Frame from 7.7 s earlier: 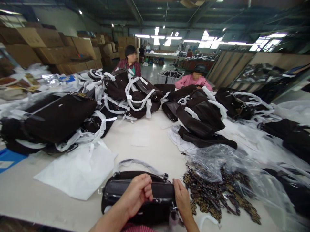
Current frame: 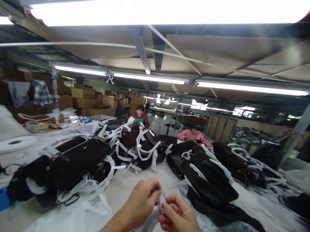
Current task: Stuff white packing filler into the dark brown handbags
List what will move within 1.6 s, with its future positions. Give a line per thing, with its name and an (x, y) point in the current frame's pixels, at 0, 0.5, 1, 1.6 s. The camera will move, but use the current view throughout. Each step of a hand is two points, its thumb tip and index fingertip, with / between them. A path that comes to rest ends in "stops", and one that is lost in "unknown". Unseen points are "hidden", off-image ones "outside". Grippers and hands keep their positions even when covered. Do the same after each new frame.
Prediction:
white wrapping strip: (161, 202) (158, 209) (159, 198) (157, 206)
left hand: (159, 195)/(160, 199) (156, 196)/(156, 204) (155, 199)/(160, 202) (155, 196)/(158, 205)

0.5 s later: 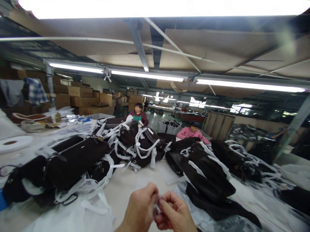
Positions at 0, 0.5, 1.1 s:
white wrapping strip: (156, 208) (158, 197) (156, 205)
right hand: (158, 195)/(162, 205) (155, 192)/(157, 201) (156, 189)/(155, 196)

